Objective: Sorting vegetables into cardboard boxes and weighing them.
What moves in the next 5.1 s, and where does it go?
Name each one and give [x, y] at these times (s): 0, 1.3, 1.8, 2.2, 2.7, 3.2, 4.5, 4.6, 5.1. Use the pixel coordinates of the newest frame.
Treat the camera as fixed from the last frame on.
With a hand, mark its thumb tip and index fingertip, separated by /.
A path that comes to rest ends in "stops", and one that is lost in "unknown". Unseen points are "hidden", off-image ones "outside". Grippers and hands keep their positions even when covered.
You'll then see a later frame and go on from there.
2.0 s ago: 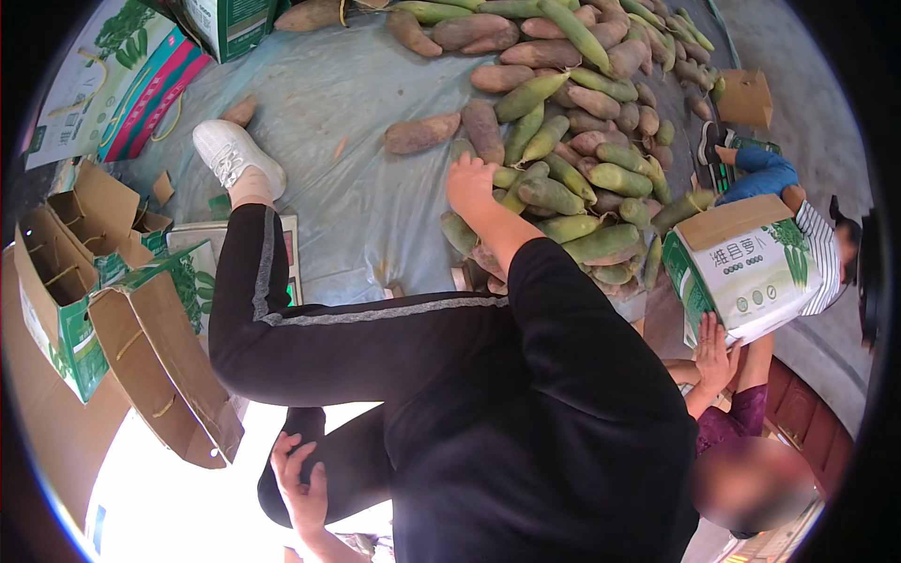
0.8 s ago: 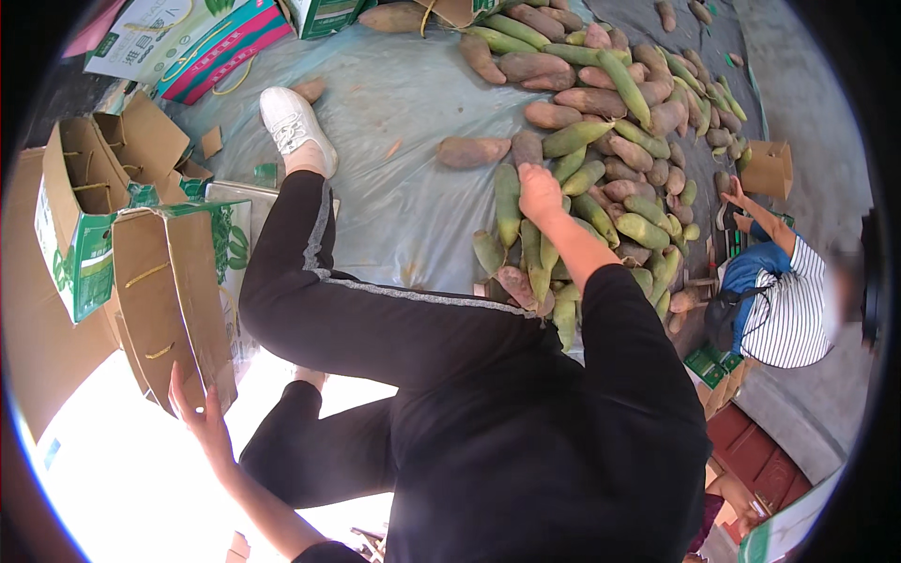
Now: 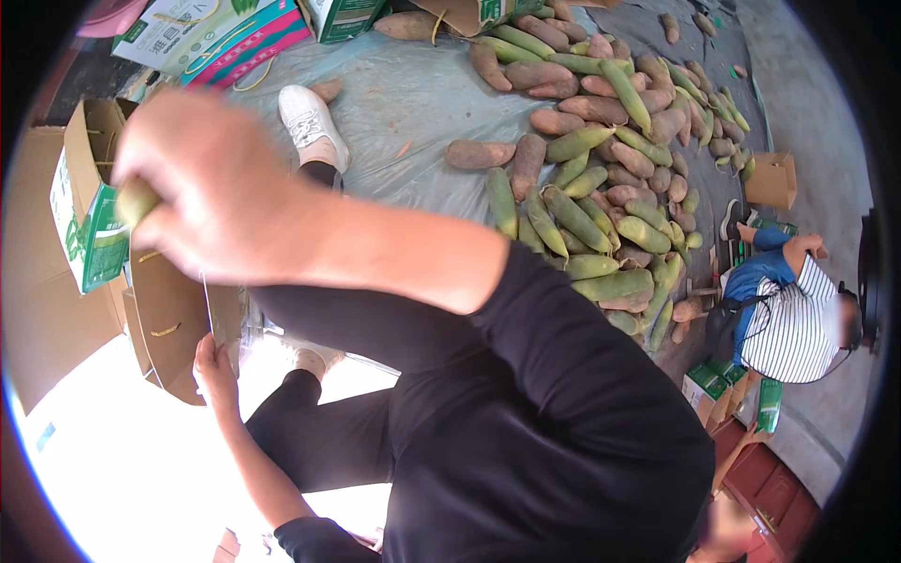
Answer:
green and white cardboard box with yellow handles: [180, 321] [192, 278] [192, 274] [193, 274] [186, 302] [185, 294] [195, 279] stops
brown sweet potato: [480, 155] [473, 154] [483, 150] [474, 124] [156, 179] hidden hidden hidden hidden
dark green radish: [576, 220] [576, 220] [576, 220] [576, 220] [576, 220] [576, 220] [556, 194] [557, 188] [457, 87]
right hand: [142, 221]/[140, 185] [476, 163]/[472, 144] [463, 173]/[455, 163] [457, 136]/[479, 116] [161, 228]/[162, 141] [199, 266]/[186, 246] [552, 207]/[558, 183] [553, 198]/[559, 174] [479, 79]/[500, 45]

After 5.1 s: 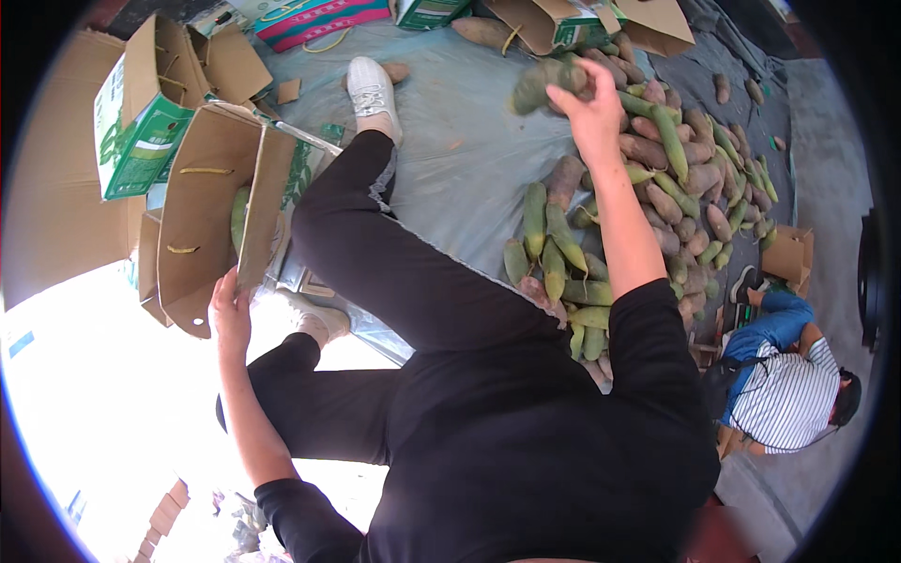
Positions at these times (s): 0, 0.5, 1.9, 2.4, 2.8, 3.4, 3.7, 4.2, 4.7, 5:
dark green radish: [545, 84] [193, 130] hidden hidden hidden hidden hidden hidden hidden hidden
tapered green radish: [566, 239] hidden [557, 222] [530, 183] [375, 36] [256, 144] stops
left hand: [242, 294]/[238, 266] [246, 289]/[242, 264] [243, 292]/[230, 264] [249, 290]/[232, 266] [247, 291]/[232, 269] [243, 293]/[229, 273] [240, 296]/[229, 272] [231, 297]/[220, 274] [234, 308]/[218, 285] [236, 310]/[221, 290]
right hand: [548, 91]/[572, 66] [207, 108]/[229, 59] [547, 226]/[561, 205] [524, 179]/[533, 151] [390, 37]/outside [351, 116]/[350, 93] [502, 159]/[505, 147] [539, 228]/[551, 220] [521, 229]/[547, 209] [520, 225]/[540, 204]

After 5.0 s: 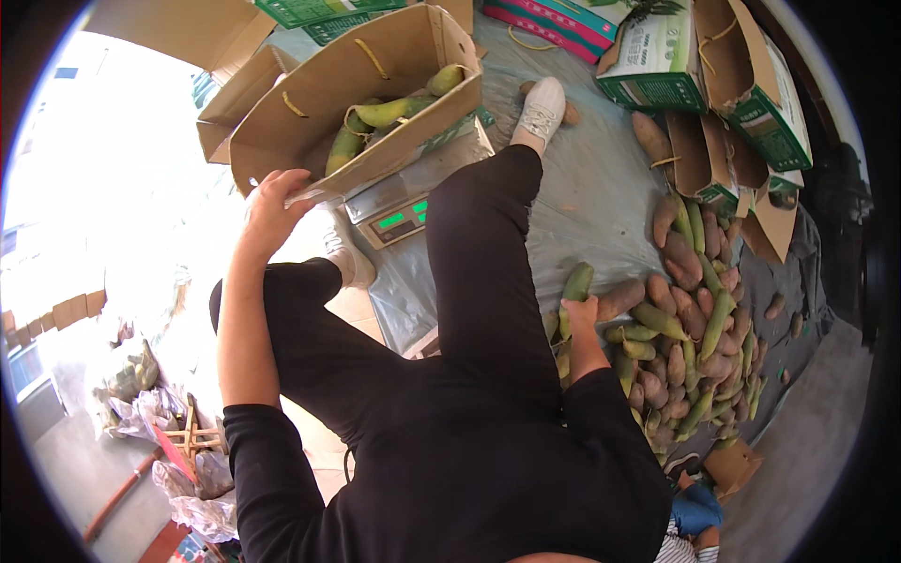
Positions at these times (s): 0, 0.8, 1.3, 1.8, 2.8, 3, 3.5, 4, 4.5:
green and white cardboard box with yellow handles: [359, 106] [340, 122] [353, 125] [370, 128] [356, 115] [356, 112] [341, 136] [357, 133] [368, 125]
thick green radish: [576, 291] [381, 68] [351, 131] stops
light green radish: [571, 355] [571, 355] [571, 355] [571, 355] [579, 311] [592, 239] [337, 102] hidden hidden
right hand: [563, 303]/[588, 298] [423, 100]/[408, 44] [519, 141]/[526, 117] [580, 315]/[581, 305] [575, 318]/[584, 301] [598, 247]/[612, 228] [404, 81]/[405, 48] [583, 223]/[588, 214] [563, 315]/[570, 310]

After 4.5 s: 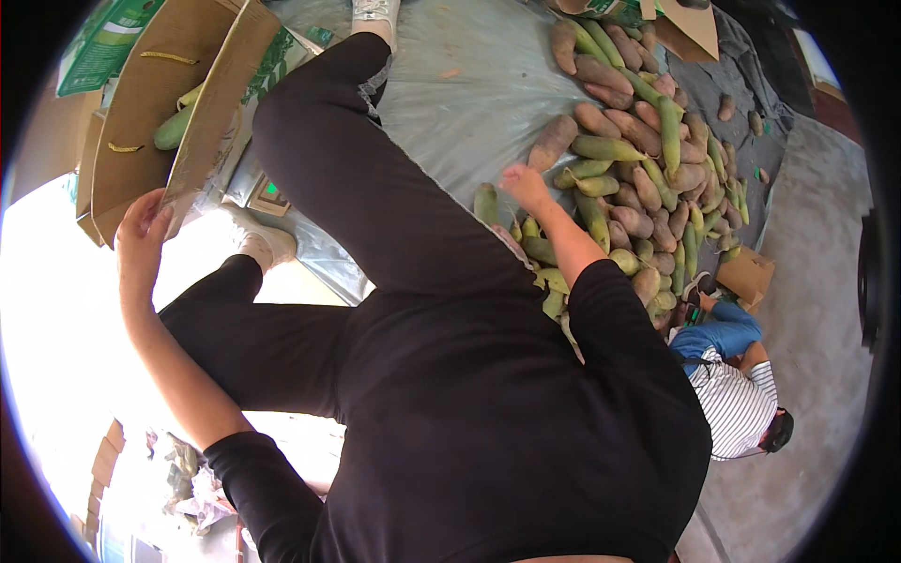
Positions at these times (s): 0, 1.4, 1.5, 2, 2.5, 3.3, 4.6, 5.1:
green and white cardboard box with yellow handles: [190, 113] [155, 122] [154, 124] [157, 127] [162, 132] [167, 127] [177, 114] [193, 101]
long green radish: hidden [493, 19] outside outside [210, 66] stops
left hand: [165, 211]/[162, 193] [169, 217]/[163, 210] [171, 216]/[165, 211] [171, 217]/[165, 209] [168, 212]/[160, 199] [173, 198]/[162, 180] [133, 232]/[128, 226] [139, 213]/[138, 202]
right hand: [500, 182]/[505, 174] [524, 18]/outside outside unknown

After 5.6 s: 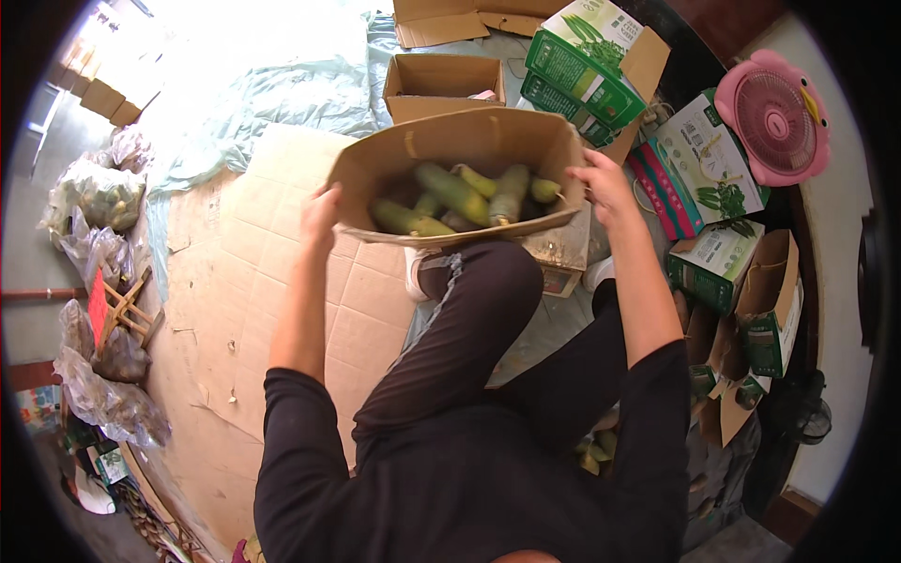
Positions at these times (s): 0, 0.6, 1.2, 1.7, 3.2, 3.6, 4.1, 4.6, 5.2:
green and white cardboard box with yellow handles: [458, 180] [294, 314] [310, 329] [303, 324] hidden hidden hidden hidden hidden
green and white cardboard box with yellow handles: [770, 300] [770, 300] [770, 300] [770, 300] [770, 303] [765, 304] [759, 303] [699, 224] [539, 152]
thick green radish: [452, 193] [301, 311] [303, 334] hidden hidden hidden hidden hidden hidden
long green radish: [508, 194] [333, 299] [340, 331] hidden hidden hidden hidden hidden hidden
yellowish green radish: [410, 220] [293, 347] [299, 366] hidden hidden hidden hidden hidden hidden
left hand: [339, 185]/[342, 188] [230, 352]/[235, 356] [273, 280]/[260, 267] [370, 320]/[360, 290] [535, 200]/[546, 182] [526, 221]/[535, 204] [513, 218]/[525, 202] [509, 212]/[527, 178] [488, 224]/[505, 184]
right hand: [571, 170]/[572, 149] [344, 279]/[347, 266] [381, 229]/[376, 215] [676, 276]/[675, 261] [759, 314]/[773, 309] [756, 314]/[764, 309] [810, 364]/[814, 355] [804, 288]/[810, 268] [647, 228]/[649, 203]

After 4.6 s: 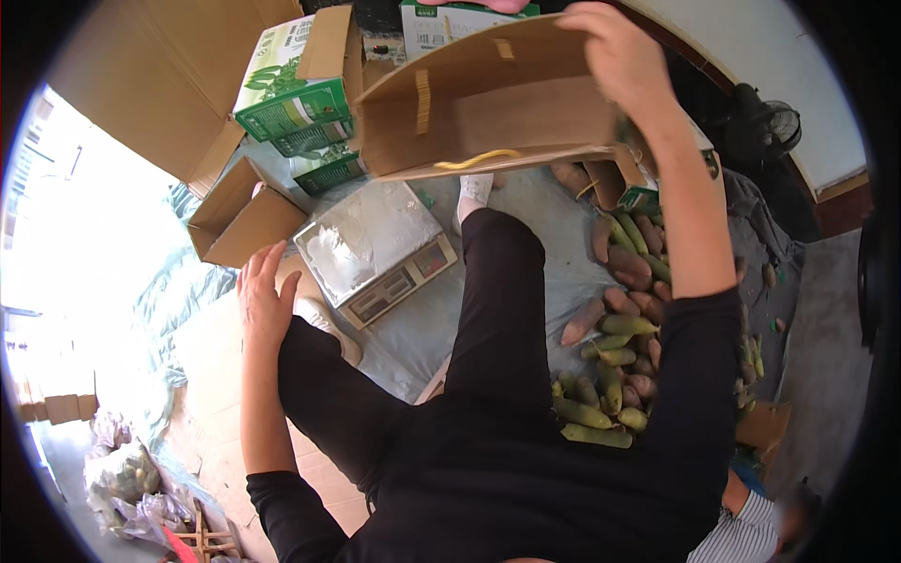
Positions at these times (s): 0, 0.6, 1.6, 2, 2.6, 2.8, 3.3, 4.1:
green and white cardboard box with yellow handles: [493, 101] [333, 186] [349, 209] [355, 209] [354, 216] [356, 214] [352, 211] [330, 230]
reddish brown sweet potato: hidden hidden hidden [505, 308] [507, 300] [508, 302] [507, 303] [369, 163]
left hand: [294, 276]/[282, 243] [295, 294]/[281, 258] [327, 272]/[325, 260] [325, 274]/[327, 256] [332, 284]/[339, 256] stops
right hand: [585, 40]/[568, 18] [426, 162]/[410, 143] [500, 263]/[495, 252] [511, 322]/[509, 313] [493, 328]/[489, 320] [491, 334]/[489, 324] [498, 319]/[497, 304] [373, 191]/[382, 148]

